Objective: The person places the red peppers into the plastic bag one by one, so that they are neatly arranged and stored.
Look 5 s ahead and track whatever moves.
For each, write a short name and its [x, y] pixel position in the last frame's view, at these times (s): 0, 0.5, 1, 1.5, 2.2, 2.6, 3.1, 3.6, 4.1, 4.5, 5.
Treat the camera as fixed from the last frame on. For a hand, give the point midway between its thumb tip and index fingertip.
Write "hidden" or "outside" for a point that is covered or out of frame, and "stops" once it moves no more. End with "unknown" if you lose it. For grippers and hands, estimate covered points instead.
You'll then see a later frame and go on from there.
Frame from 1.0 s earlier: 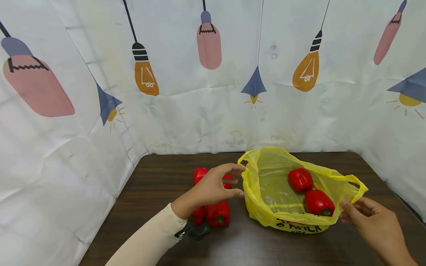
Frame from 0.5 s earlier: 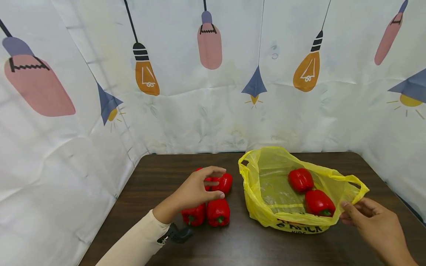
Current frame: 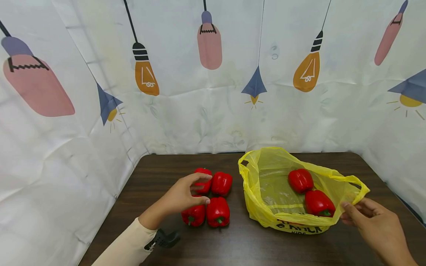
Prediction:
red bell pepper: [194, 215] [194, 215] [194, 215] [193, 211] [194, 211] [194, 207] [196, 197] [205, 191] [217, 190] [227, 192] [242, 193]
left hand: [204, 191] [191, 196] [186, 201] [185, 204] [184, 210] [184, 206] [184, 196] [194, 192] [205, 190] [215, 191] [231, 191]

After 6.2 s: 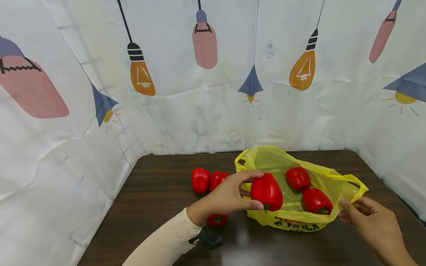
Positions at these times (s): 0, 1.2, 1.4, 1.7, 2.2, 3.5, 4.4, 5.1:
red bell pepper: [266, 192] [284, 190] [287, 189] [290, 190] [290, 191] [290, 199] stops
left hand: [258, 192] [278, 190] [281, 190] [284, 190] [285, 192] [287, 197] [275, 195] [246, 187]

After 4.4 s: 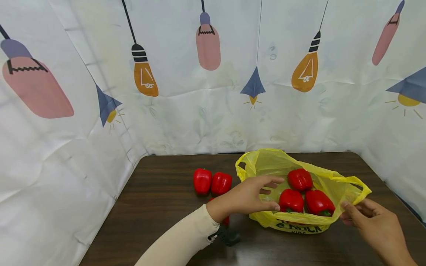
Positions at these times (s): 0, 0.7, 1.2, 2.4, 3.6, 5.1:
left hand: [277, 196] [248, 188] [230, 181] [196, 174] [189, 178] [192, 181]

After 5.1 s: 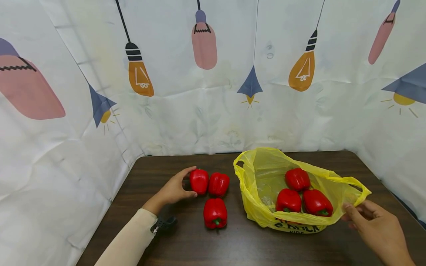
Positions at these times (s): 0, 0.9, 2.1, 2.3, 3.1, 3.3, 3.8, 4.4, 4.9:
red bell pepper: [199, 182] [199, 176] [219, 178] [222, 180] [240, 180] [245, 180] [256, 180] [265, 180] [272, 179]
left hand: [189, 182] [188, 176] [207, 178] [211, 179] [227, 180] [231, 180] [242, 180] [254, 182] [262, 181]

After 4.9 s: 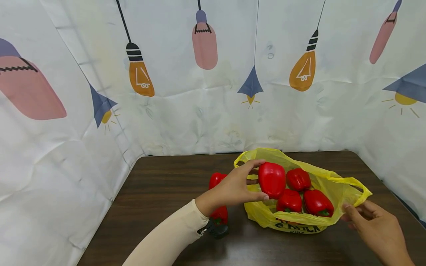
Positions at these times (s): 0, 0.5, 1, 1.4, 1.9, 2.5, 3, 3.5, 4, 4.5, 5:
red bell pepper: [272, 180] [278, 179] [286, 179] [286, 176] [284, 174] [283, 175] [282, 174] [282, 173] [282, 174] [280, 177] [278, 177]
left hand: [262, 181] [270, 181] [277, 180] [279, 176] [277, 174] [275, 174] [275, 174] [274, 173] [274, 174] [275, 175] [279, 178]

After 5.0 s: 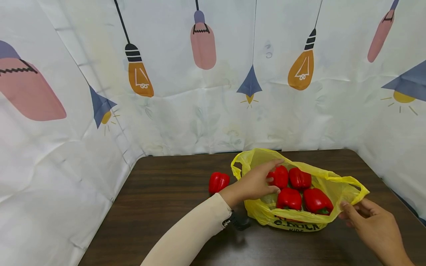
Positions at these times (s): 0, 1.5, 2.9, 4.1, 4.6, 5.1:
red bell pepper: [212, 205] [212, 205] [212, 205] [220, 209] [228, 206] [239, 202]
left hand: [278, 177] [228, 188] [206, 207] [211, 212] [217, 208] [227, 203]

